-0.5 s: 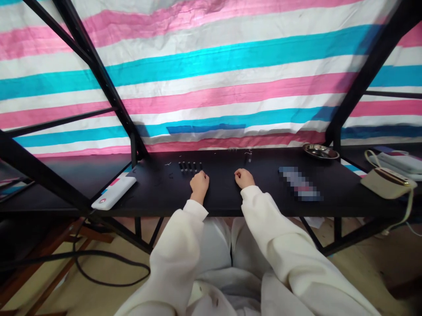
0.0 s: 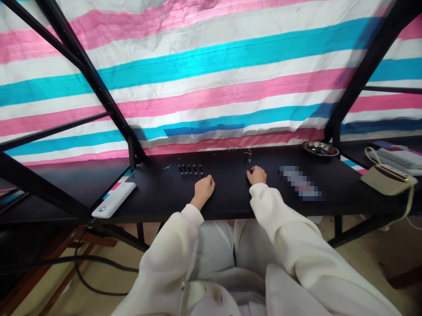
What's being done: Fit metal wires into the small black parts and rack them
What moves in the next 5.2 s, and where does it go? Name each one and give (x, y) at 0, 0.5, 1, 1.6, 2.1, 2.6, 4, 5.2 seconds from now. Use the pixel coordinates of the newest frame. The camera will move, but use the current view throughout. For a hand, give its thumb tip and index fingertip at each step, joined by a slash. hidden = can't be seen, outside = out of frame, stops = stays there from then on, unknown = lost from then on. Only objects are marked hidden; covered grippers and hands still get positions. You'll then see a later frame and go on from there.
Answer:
small black part with metal tip: (248, 159) (248, 159) (243, 162) (230, 174) (226, 171) (226, 171) (228, 174) (222, 172)
left hand: (212, 181)/(211, 182) (213, 182)/(212, 182) (213, 181)/(213, 181) (227, 178)/(230, 167) (220, 173)/(222, 169) (222, 174)/(223, 171) (225, 175)/(226, 173) (215, 171)/(218, 177)
right hand: (248, 171)/(250, 170) (243, 163)/(249, 161) (240, 164)/(241, 163) (229, 176)/(229, 177) (229, 172)/(230, 175) (230, 173)/(230, 176) (232, 175)/(229, 170) (223, 174)/(224, 175)

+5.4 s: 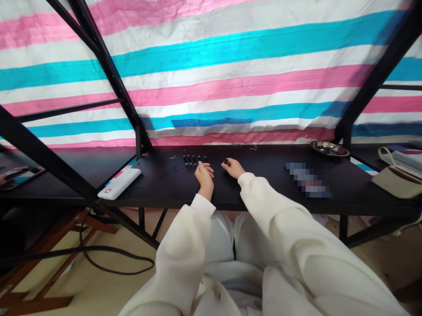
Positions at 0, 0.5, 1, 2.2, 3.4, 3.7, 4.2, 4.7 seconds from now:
small black part with metal tip: (226, 162) (212, 160) (212, 160) stops
left hand: (200, 161)/(209, 166) (199, 165)/(207, 167) (221, 165)/(223, 170) (237, 178)/(237, 170) unknown
right hand: (222, 164)/(223, 165) (210, 165)/(212, 164) (227, 173)/(230, 166) unknown

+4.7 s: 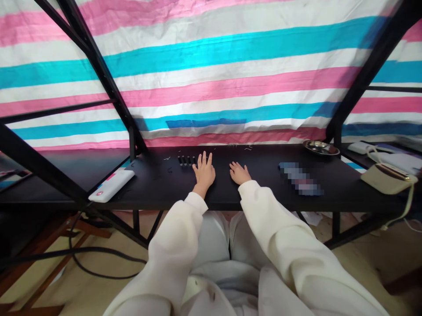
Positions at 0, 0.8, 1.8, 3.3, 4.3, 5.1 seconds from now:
small black part with metal tip: (210, 163) (214, 165) (224, 166) stops
left hand: (211, 167)/(211, 154) (213, 167)/(216, 158) (223, 169)/(221, 166) (222, 169)/(220, 167) (219, 167)/(219, 171) (214, 163)/(215, 171)
right hand: (231, 170)/(229, 165) (227, 170)/(225, 164) (227, 163)/(229, 165) (227, 163)/(229, 165) (227, 163)/(229, 165) (231, 160)/(232, 162)

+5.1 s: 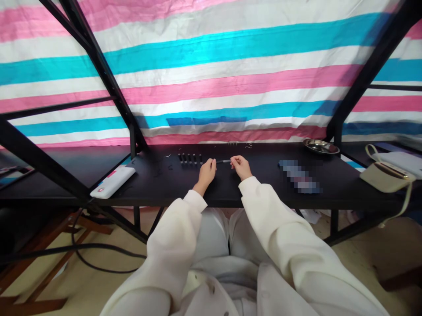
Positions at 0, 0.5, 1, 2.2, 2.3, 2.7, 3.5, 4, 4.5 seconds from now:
small black part with metal tip: (224, 162) (223, 163) (223, 164) (222, 167) (223, 166) (246, 149) stops
left hand: (215, 161)/(215, 169) (221, 166)/(219, 165) (223, 167)/(219, 165) (221, 165)/(221, 166) (219, 164)/(219, 165) (218, 167)/(219, 167) (218, 169)/(220, 170) (218, 169)/(220, 169) (215, 167)/(216, 167)
right hand: (231, 158)/(232, 160) (228, 160)/(228, 161) (225, 163)/(227, 165) (220, 173)/(223, 173) (221, 171)/(224, 171) (244, 152)/(246, 153) (248, 154)/(248, 154) (249, 155)/(248, 155) (252, 161)/(252, 158)

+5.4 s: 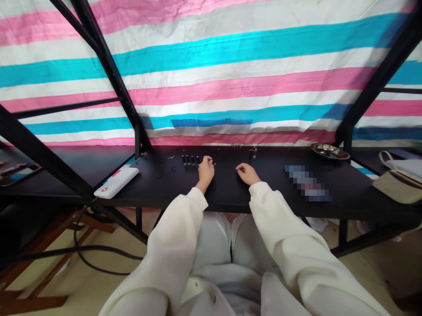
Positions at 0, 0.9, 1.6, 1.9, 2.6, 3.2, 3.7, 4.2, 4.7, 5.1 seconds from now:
small black part with metal tip: (212, 162) (230, 168) (229, 168) (228, 168) (228, 167) (230, 171) (231, 172) (232, 172) (249, 162) (253, 156)
left hand: (212, 162)/(212, 160) (226, 168)/(226, 168) (225, 163)/(225, 173) (224, 163)/(224, 172) (223, 166)/(224, 167) (230, 172)/(231, 170) (229, 172)/(230, 171) (231, 170)/(228, 173) stops
right hand: (238, 171)/(236, 170) (232, 167)/(235, 169) (233, 168)/(235, 168) (234, 168)/(235, 167) (234, 168)/(236, 167) (232, 172)/(231, 170) (231, 176)/(231, 176) (229, 175)/(231, 176) (243, 162)/(245, 166) (251, 158)/(252, 159)

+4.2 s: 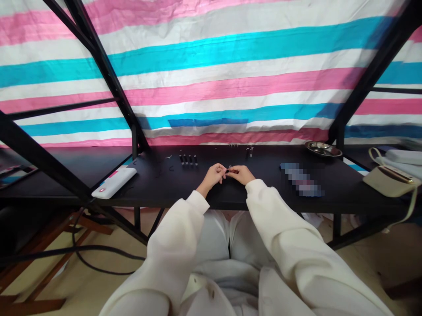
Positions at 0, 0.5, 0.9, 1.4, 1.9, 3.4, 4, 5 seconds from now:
small black part with metal tip: (229, 170) (245, 160) (249, 155) stops
small black part with metal tip: (196, 160) (196, 160) (196, 160) (196, 160) (196, 160) (196, 160) (196, 159) (230, 169)
left hand: (227, 169)/(225, 171) (225, 168)/(226, 173) (225, 169)/(227, 174) (226, 170)/(227, 174) (226, 170)/(227, 174) (205, 166)/(201, 159) (206, 166)/(201, 157) (224, 172)/(230, 166)
right hand: (226, 174)/(228, 174) (240, 160)/(242, 164) (248, 157)/(248, 157) (247, 156)/(249, 157) (249, 158)/(251, 158) (250, 164)/(252, 163) (250, 164)/(249, 167) (234, 171)/(233, 168)

